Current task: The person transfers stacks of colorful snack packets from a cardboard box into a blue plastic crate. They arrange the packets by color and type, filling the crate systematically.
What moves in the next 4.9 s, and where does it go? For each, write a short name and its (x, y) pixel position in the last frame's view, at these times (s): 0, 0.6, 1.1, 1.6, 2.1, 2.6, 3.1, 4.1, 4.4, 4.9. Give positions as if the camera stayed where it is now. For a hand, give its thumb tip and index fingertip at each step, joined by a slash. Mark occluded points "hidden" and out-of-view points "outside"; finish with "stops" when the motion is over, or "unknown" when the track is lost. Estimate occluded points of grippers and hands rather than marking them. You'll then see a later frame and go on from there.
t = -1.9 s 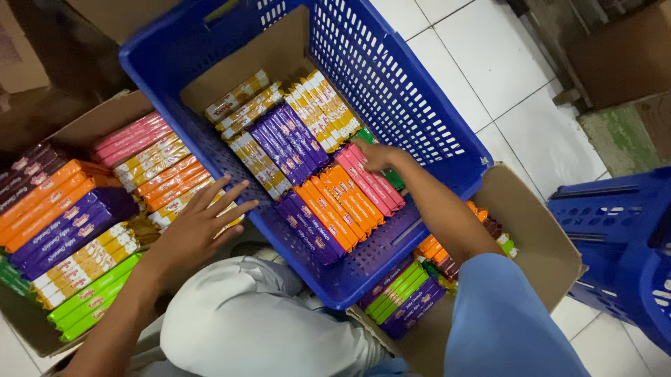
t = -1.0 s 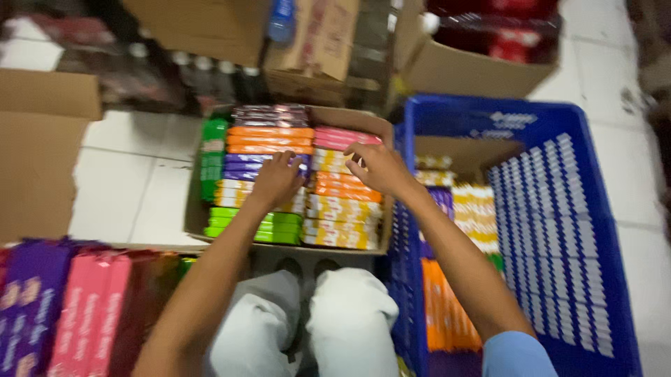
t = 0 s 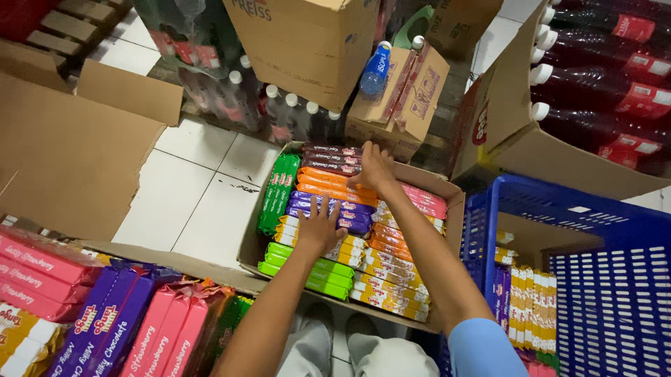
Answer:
dark brown wafer packet stack: (332, 160) (395, 166) outside outside outside outside outside stops
left hand: (346, 229)/(338, 204) (346, 233)/(339, 208) (476, 353)/(500, 340) outside outside outside outside (344, 248)/(339, 224) (348, 257)/(337, 228) (347, 261)/(338, 231)
right hand: (348, 185)/(364, 151) (417, 186)/(425, 149) outside outside outside outside outside (382, 235)/(380, 204) (347, 209)/(353, 177) (343, 207)/(353, 172)

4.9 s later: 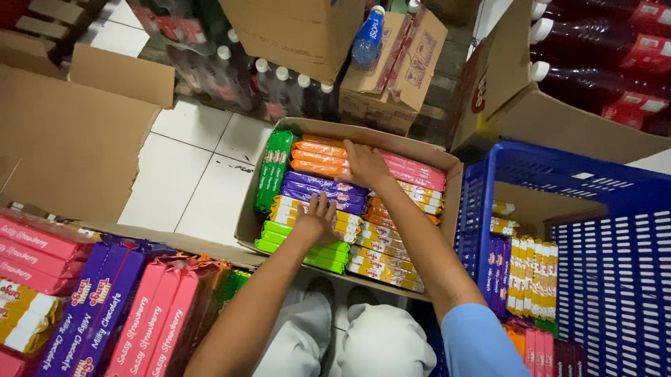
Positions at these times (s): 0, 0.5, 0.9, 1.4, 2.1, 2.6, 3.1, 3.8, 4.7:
orange wafer packet stack: (325, 161) (356, 157) (541, 256) (515, 279) (469, 271) (465, 272) (493, 279) stops
purple wafer packet stack: (325, 194) (325, 194) (325, 194) (325, 194) (325, 194) (325, 194) (325, 194) (320, 184) (494, 234)
left hand: (342, 233)/(333, 205) (344, 237)/(333, 204) (405, 253)/(401, 227) (506, 329)/(514, 283) (496, 326)/(512, 278) (494, 326)/(508, 279) (335, 228)/(328, 220) (312, 220)/(303, 214) (391, 254)/(390, 232)
right hand: (336, 180)/(345, 144) (368, 177)/(379, 151) (578, 282)/(573, 252) (514, 293)/(541, 280) (479, 273)/(490, 262) (474, 275)/(482, 263) (438, 219)/(451, 235) (333, 200)/(333, 173) (511, 257)/(521, 221)

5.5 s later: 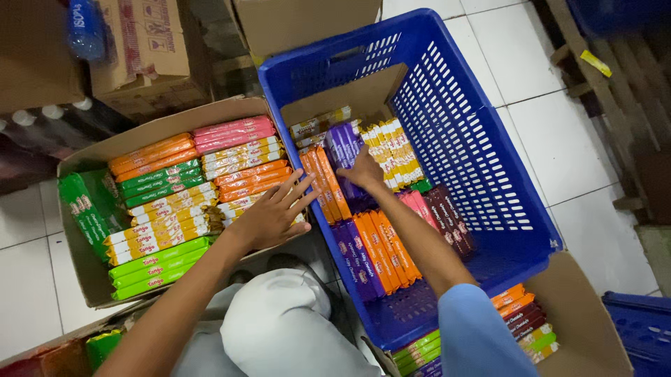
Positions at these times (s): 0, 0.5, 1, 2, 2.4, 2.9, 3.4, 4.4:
purple wafer packet stack: (348, 159) (346, 173) (349, 177) hidden hidden hidden (348, 177) (348, 177)
yellow-white wafer packet stack: (159, 235) (159, 235) (159, 235) (153, 226) (155, 216) (156, 200) (325, 136) (371, 165)
left hand: (311, 227)/(318, 192) (308, 222)/(318, 193) (306, 222)/(319, 195) (121, 250)/(114, 251) (132, 261)/(118, 255) (132, 250)/(125, 248) (241, 216)/(246, 193) (282, 214)/(308, 194)
right hand: (335, 171)/(361, 152) (338, 175)/(348, 153) (340, 182)/(351, 157) (159, 238)/(140, 210) (179, 212)/(153, 199) (186, 210)/(161, 181) (324, 146)/(329, 124) (368, 156)/(379, 142)

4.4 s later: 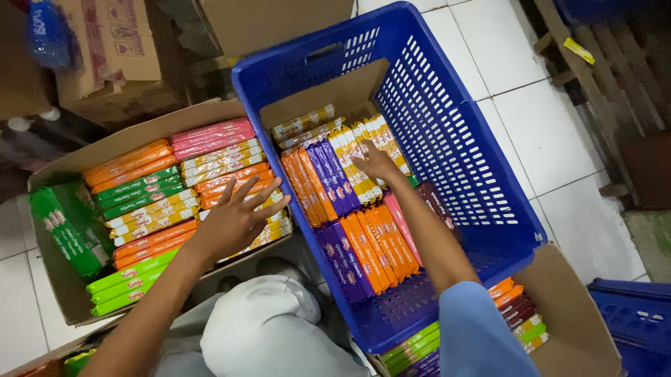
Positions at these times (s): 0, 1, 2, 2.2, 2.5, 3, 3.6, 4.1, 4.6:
lime green wafer packet stack: (134, 283) (134, 283) (131, 252) (142, 241) (165, 224) (355, 127) (373, 143) (376, 156) (378, 159)
left hand: (263, 222)/(289, 201) (253, 219)/(261, 203) (98, 260)/(104, 268) (107, 270)/(101, 263) (113, 262)/(113, 262) (236, 221)/(246, 190) (278, 227)/(306, 201) stops
right hand: (351, 157)/(363, 143) (327, 134)/(330, 118) (168, 255)/(148, 230) (166, 262)/(151, 214) (171, 237)/(174, 204) (357, 138)/(370, 118) (366, 156)/(386, 138) (378, 161)/(385, 147) (379, 164)/(389, 153)

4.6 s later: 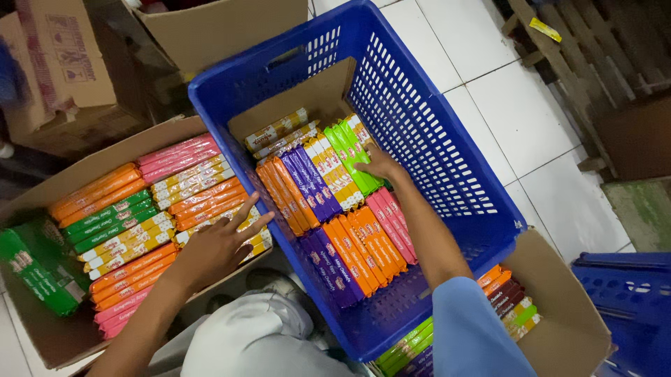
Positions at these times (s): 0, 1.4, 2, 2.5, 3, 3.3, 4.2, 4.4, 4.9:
dark green wafer packet stack: (42, 267) (29, 263) (38, 255) (155, 169) (330, 157) (338, 164) (377, 110) (372, 134) (376, 147)
left hand: (249, 249)/(274, 216) (38, 317)/(8, 315) (41, 323)/(7, 319) (90, 243)/(64, 230) (252, 219)/(249, 188) (262, 224)/(259, 195) (275, 228)/(272, 197) stops
right hand: (355, 164)/(364, 151) (16, 263)/outside (7, 260)/outside (166, 213)/(131, 145) (327, 184)/(344, 151) (329, 194)/(353, 155) (373, 131)/(395, 97) (359, 144)/(381, 124) (369, 145)/(382, 136)

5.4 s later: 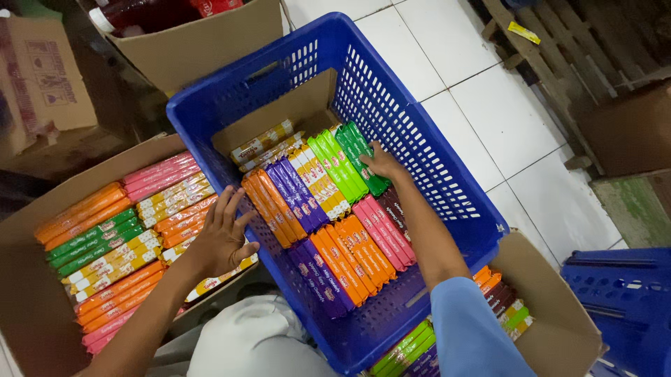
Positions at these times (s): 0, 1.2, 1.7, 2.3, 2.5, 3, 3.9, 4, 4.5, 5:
dark green wafer packet stack: (363, 158) (351, 168) stops
yellow-white wafer packet stack: (176, 252) (176, 252) (176, 252) (179, 261) (169, 268) (122, 269) (126, 228) (129, 226) (157, 187) (259, 128)
left hand: (259, 245)/(253, 216) (140, 290)/(145, 275) (151, 299)/(152, 287) (135, 303)/(140, 292) (134, 301)/(140, 291) (140, 302)/(146, 290) (151, 286)/(149, 272) (150, 286)/(150, 272) (165, 247)/(161, 221) (219, 212)/(198, 173)
right hand: (358, 156)/(368, 147) (186, 267)/(153, 273) (179, 271)/(153, 277) (168, 273)/(153, 278) (165, 292)/(144, 277) (141, 282)/(95, 259) (110, 244)/(119, 184) (123, 253)/(140, 204) (178, 209)/(150, 148) (277, 139)/(253, 117)

